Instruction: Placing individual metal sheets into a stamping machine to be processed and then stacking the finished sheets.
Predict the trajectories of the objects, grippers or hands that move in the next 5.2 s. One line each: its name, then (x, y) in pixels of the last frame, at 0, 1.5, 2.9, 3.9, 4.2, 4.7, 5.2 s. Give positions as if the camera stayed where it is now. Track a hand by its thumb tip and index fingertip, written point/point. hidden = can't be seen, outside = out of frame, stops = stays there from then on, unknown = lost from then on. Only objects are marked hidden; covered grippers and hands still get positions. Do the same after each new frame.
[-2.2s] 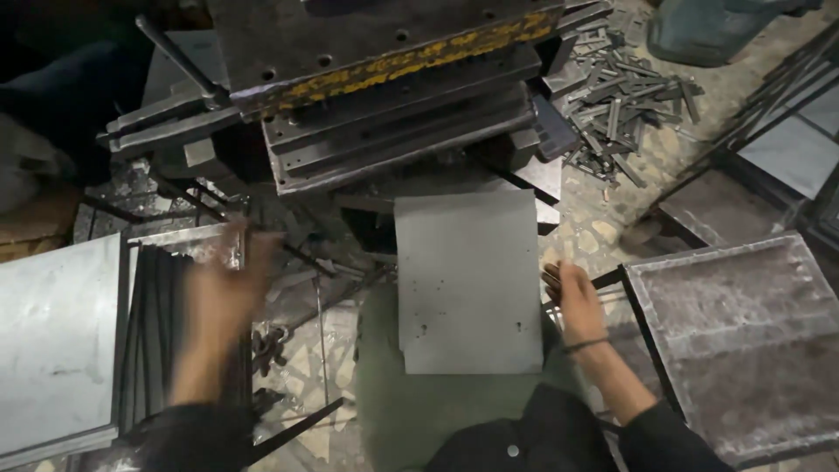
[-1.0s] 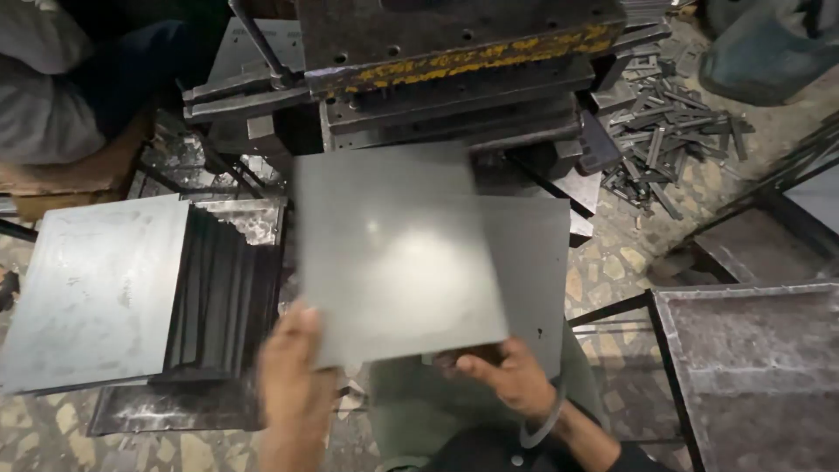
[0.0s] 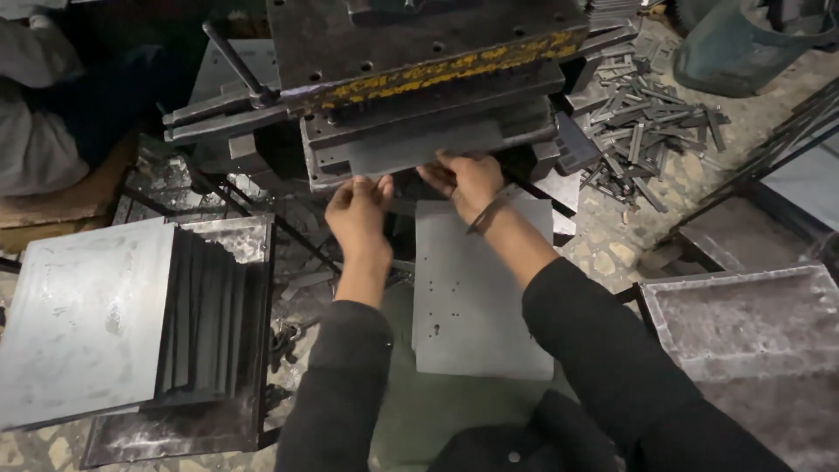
gray metal sheet: (425, 144) (478, 254) (485, 291) (485, 291) (485, 291) hidden hidden
gray metal sheet: (85, 321) (126, 341) (420, 145) (440, 150) (440, 153) (494, 284) (478, 302)
gray metal sheet: hidden (79, 311) (79, 311) (79, 311) (97, 328) (72, 308) (56, 303)
left hand: (355, 179)/(361, 178) (173, 392)/(145, 351) (360, 179)/(373, 183) (62, 279)/(52, 289) (190, 351)/(136, 341) (101, 355)/(90, 363) (67, 370)/(73, 366)
right hand: (439, 149)/(444, 153) (516, 345)/(510, 351) (437, 157)/(441, 159) (461, 154)/(457, 159) (455, 150)/(448, 151) (529, 366)/(518, 370) (551, 294)/(535, 306)

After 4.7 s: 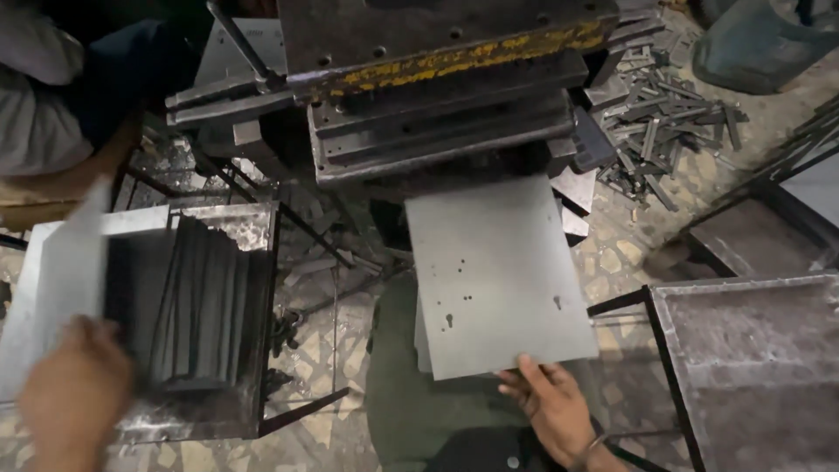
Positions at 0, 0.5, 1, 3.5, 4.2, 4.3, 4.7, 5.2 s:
gray metal sheet: (497, 278) (472, 293) stops
gray metal sheet: (68, 288) (53, 282) (79, 311) (69, 314) (69, 314) (69, 314) (69, 314) (85, 308)
dark blue phone: (590, 140) (590, 140) (588, 137) hidden (593, 142) (581, 129) (574, 129) (575, 140)
left hand: (101, 334)/(90, 341) (67, 348)/(73, 344) (197, 347)/(127, 324) (183, 347)/(114, 328) (188, 348)/(117, 330) (187, 354)/(113, 330) outside (210, 307)/(159, 284)
right hand: (529, 363)/(517, 366) (556, 292)/(538, 303) (569, 181)/(600, 157) (783, 292)/(822, 217) (581, 181)/(605, 156) (572, 160)/(594, 145) (573, 156)/(604, 148) (635, 229)/(634, 173)

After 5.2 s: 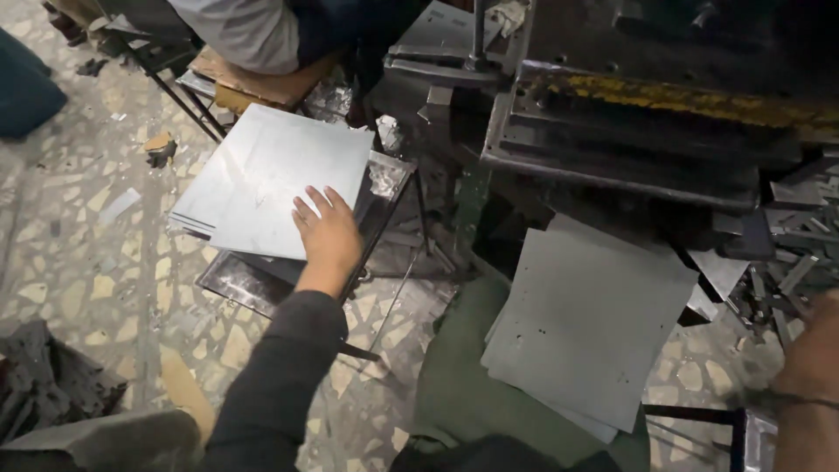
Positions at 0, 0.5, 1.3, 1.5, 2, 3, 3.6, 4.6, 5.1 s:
gray metal sheet: (288, 181) (267, 173) (285, 176) (282, 193) (414, 219) (611, 169) (630, 178) (627, 181) (616, 308)
left hand: (349, 229)/(325, 191) (218, 149)/(165, 121) (282, 221)/(240, 210) (264, 257)/(213, 261) (338, 272)/(338, 286) (532, 173)/(535, 177) (555, 178)/(561, 185) (320, 239)/(305, 199) (296, 244)/(300, 201)
right hand: (773, 368)/(805, 310) (751, 347)/(751, 322) (606, 351)/(593, 345) (600, 363)/(585, 359) (545, 379)/(531, 370) (621, 181)/(617, 190) (644, 188)/(642, 195) (653, 190)/(643, 193) (612, 408)/(596, 405)

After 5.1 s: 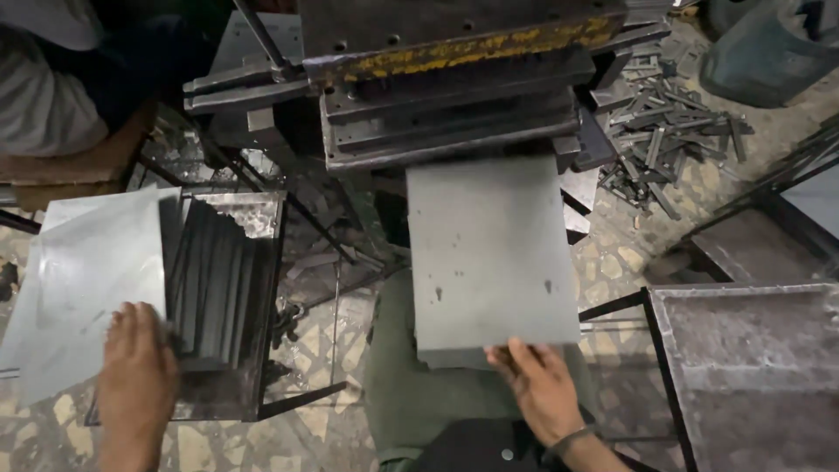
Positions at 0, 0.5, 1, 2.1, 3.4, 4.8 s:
gray metal sheet: (490, 253) (484, 289) (484, 289) (484, 289) (484, 289) hidden
gray metal sheet: (94, 291) (340, 258) (420, 159) (443, 138) (443, 147) (485, 297)
gray metal sheet: hidden (89, 294) (89, 294) (89, 294) (99, 305) (443, 159)
left hand: (157, 349)/(136, 305) (263, 361)/(274, 351) (366, 190)/(363, 196) (382, 167)/(397, 175) (189, 330)/(148, 307) (363, 189)/(374, 187)
right hand: (519, 343)/(508, 347) (452, 380)/(437, 347) (426, 200)/(427, 209) (456, 141)/(457, 153) (466, 163)/(460, 165) (464, 184)/(465, 195)

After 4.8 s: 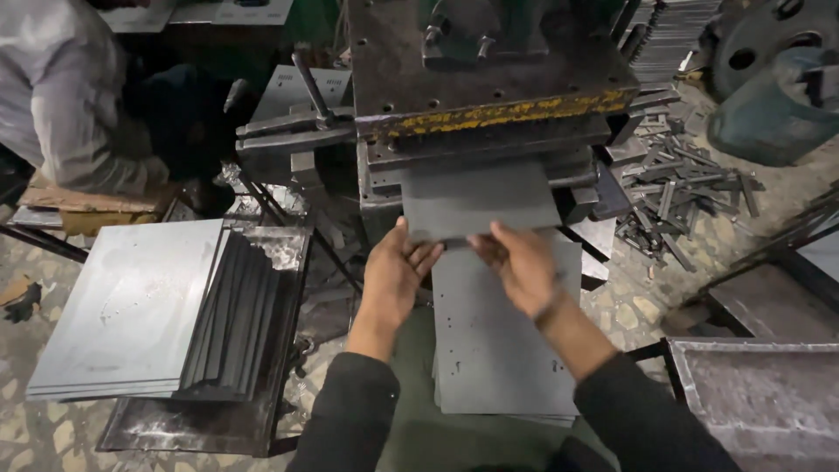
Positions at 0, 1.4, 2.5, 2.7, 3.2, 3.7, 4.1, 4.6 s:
gray metal sheet: (478, 198) (483, 182) (487, 183) (487, 188) (514, 294) (500, 320) stops
gray metal sheet: (131, 302) (131, 302) (131, 302) (161, 313) (141, 307) (120, 307) (170, 314) (119, 327)
left hand: (401, 221)/(409, 220) (321, 229)/(327, 237) (45, 318)/(51, 321) (225, 305)/(164, 311) (215, 317)/(179, 305) (44, 315)/outside (282, 325)/(228, 292) (234, 339)/(186, 312)
right hand: (495, 222)/(495, 232) (498, 186)/(499, 192) (502, 188)/(496, 193) (504, 186)/(497, 192) (545, 384)/(535, 394) (540, 388)/(522, 400) (516, 411)/(500, 424) (542, 392)/(530, 402)

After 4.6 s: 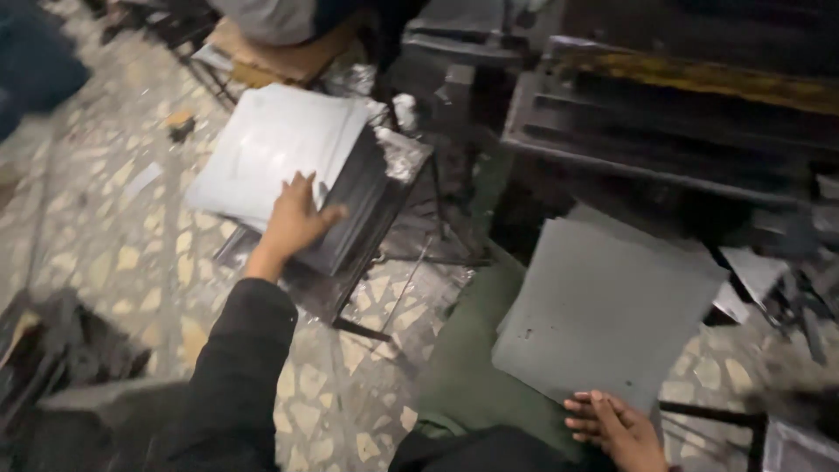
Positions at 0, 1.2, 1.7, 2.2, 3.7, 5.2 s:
gray metal sheet: (273, 157) (291, 147) (281, 145) (290, 145) (282, 154) (281, 166)
left hand: (342, 214)/(312, 174) (200, 206)/(202, 193) (182, 190)/(187, 180) (180, 181)/(196, 182) (188, 193)/(197, 183) (346, 151)/(296, 138)

